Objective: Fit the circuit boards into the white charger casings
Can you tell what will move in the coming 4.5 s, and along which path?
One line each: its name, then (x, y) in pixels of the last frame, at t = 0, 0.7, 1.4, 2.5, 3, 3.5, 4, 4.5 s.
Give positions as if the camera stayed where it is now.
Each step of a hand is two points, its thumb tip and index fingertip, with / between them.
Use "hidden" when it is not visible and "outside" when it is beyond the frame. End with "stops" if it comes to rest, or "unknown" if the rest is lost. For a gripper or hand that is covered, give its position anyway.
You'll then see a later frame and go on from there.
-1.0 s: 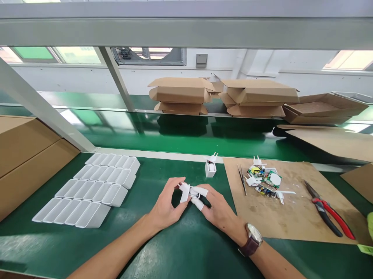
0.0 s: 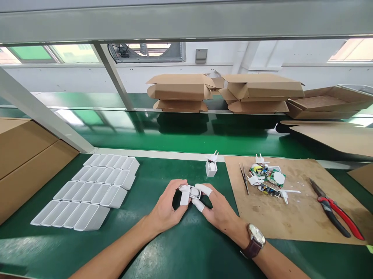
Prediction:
white charger casing with board and plug: (192, 193) (192, 198) (187, 188) (202, 167) stops
white charger casing: (115, 196) (115, 196) (115, 196) hidden (162, 191) (187, 188) (189, 190) (182, 183)
circuit board with plug cap: (269, 190) (269, 190) (269, 190) hidden hidden hidden (275, 190) (201, 195)
left hand: (185, 197)/(187, 182) (195, 208)/(185, 181) (187, 194)/(183, 172) (133, 199)/(133, 186) (165, 198)/(164, 199) (191, 197)/(188, 184) (184, 196)/(187, 193) (181, 191)/(179, 190)
right hand: (197, 199)/(192, 188) (198, 193)/(190, 191) (200, 192)/(192, 185) unknown

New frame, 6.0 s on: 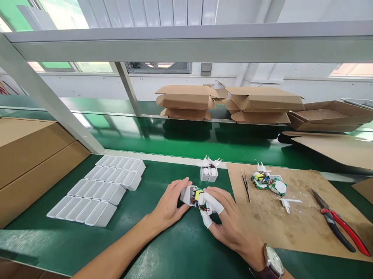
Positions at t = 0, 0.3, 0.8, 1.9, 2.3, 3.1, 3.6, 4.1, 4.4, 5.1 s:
white charger casing: (188, 195) (188, 195) (189, 196) (190, 196) (190, 196) (190, 197) (193, 199) (194, 200) (190, 199) (194, 198)
circuit board with plug cap: (198, 197) (199, 196) (199, 197) (200, 196) (200, 196) (200, 197) (200, 200) (194, 198) (190, 197) (195, 195)
left hand: (189, 200)/(189, 179) (187, 200)/(188, 179) (188, 200)/(190, 180) (189, 202)/(191, 180) (189, 202)/(190, 181) (188, 202)/(191, 181) (191, 205)/(193, 182) (192, 195)/(191, 177) (194, 198)/(187, 172) (199, 219)/(189, 181)
right hand: (210, 207)/(203, 192) (211, 208)/(203, 193) (210, 208)/(203, 191) (210, 208)/(202, 191) (211, 209)/(202, 191) (209, 208)/(202, 191) (203, 211)/(200, 191) (203, 205)/(195, 193) (201, 202)/(191, 193) (205, 205)/(195, 203)

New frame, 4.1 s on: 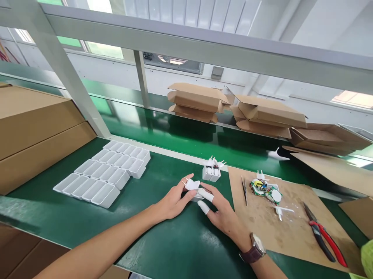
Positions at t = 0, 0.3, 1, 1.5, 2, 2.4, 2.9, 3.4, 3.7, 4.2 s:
white charger casing: (197, 195) (194, 194) (197, 193) (199, 194) (199, 192) (200, 197) (191, 181) (200, 170) stops
circuit board with plug cap: (197, 193) (194, 192) (198, 191) (199, 193) (200, 190) (201, 197) (193, 180) (201, 166) stops
white charger casing: (138, 168) (138, 168) (138, 168) (138, 168) (138, 168) (138, 168) (138, 168) (138, 168) (153, 172) (177, 178)
left hand: (193, 191)/(193, 174) (195, 194)/(190, 169) (199, 213)/(194, 176) (187, 190)/(190, 185) (196, 207)/(191, 177) (199, 208)/(197, 180) (188, 187)/(186, 167) (193, 179)/(192, 162) (156, 172)/(156, 164) (174, 182)/(169, 181)
right hand: (203, 201)/(197, 189) (201, 199)/(193, 188) (204, 202)/(196, 198) (199, 201)/(195, 194) (205, 192)/(199, 187) (203, 193)/(192, 193) (202, 195)/(197, 187) (197, 203)/(190, 196) (195, 206)/(188, 200) (222, 192)/(218, 181)

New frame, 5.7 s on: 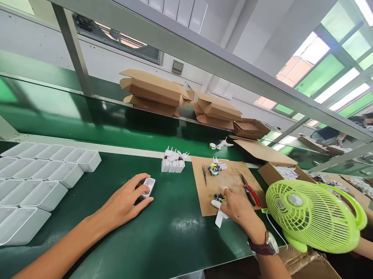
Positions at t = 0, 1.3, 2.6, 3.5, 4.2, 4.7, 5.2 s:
circuit board with plug cap: (219, 199) (159, 205) (159, 203) (163, 188) stops
circuit board with plug cap: (213, 146) (201, 144) (216, 180) stops
left hand: (149, 195)/(146, 195) (149, 195)/(153, 180) (147, 190)/(147, 170) (150, 196)/(153, 173) (147, 195)/(155, 175) stops
right hand: (217, 199)/(221, 196) (196, 145)/(197, 140) (168, 207)/(156, 190) (171, 197)/(169, 183) (171, 201)/(165, 186) (170, 199)/(165, 185) (170, 200)/(163, 188)

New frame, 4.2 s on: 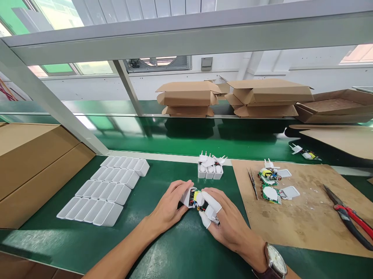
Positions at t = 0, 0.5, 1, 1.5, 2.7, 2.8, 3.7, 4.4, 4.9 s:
white charger casing: (188, 197) (189, 197) (189, 197) (188, 197) (193, 199) stops
circuit board with plug cap: (308, 155) (308, 155) (308, 155) (308, 155) hidden hidden (296, 195) (293, 202) (293, 202)
left hand: (187, 201)/(191, 182) (188, 201)/(192, 181) (188, 200)/(193, 182) (189, 202)/(193, 182) (188, 207)/(190, 182) (188, 206)/(190, 181) (189, 198)/(185, 178) (187, 196)/(187, 177) (190, 208)/(182, 177)
right hand: (210, 211)/(202, 196) (209, 209)/(201, 194) (210, 210)/(200, 197) (210, 210)/(200, 201) (241, 160)/(241, 149) unknown

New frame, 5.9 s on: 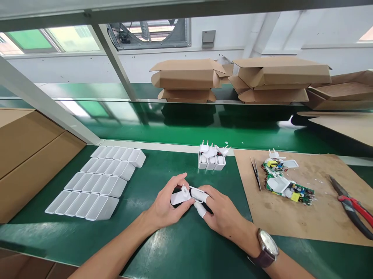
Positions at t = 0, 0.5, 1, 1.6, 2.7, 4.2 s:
white charger casing: (196, 195) (196, 195) (198, 202) (197, 200) (191, 206) (185, 202)
circuit board with plug cap: (197, 195) (196, 194) (198, 202) (197, 200) (192, 207) (186, 203)
left hand: (190, 199)/(187, 174) (190, 196)/(186, 173) (200, 211)/(191, 182) (201, 211)/(191, 180) (195, 208)/(196, 181) (187, 203)/(193, 191)
right hand: (200, 203)/(192, 196) (200, 200)/(194, 192) (203, 198)/(196, 190) (201, 196)/(194, 190) (204, 206)/(194, 194) (337, 204)/(337, 197)

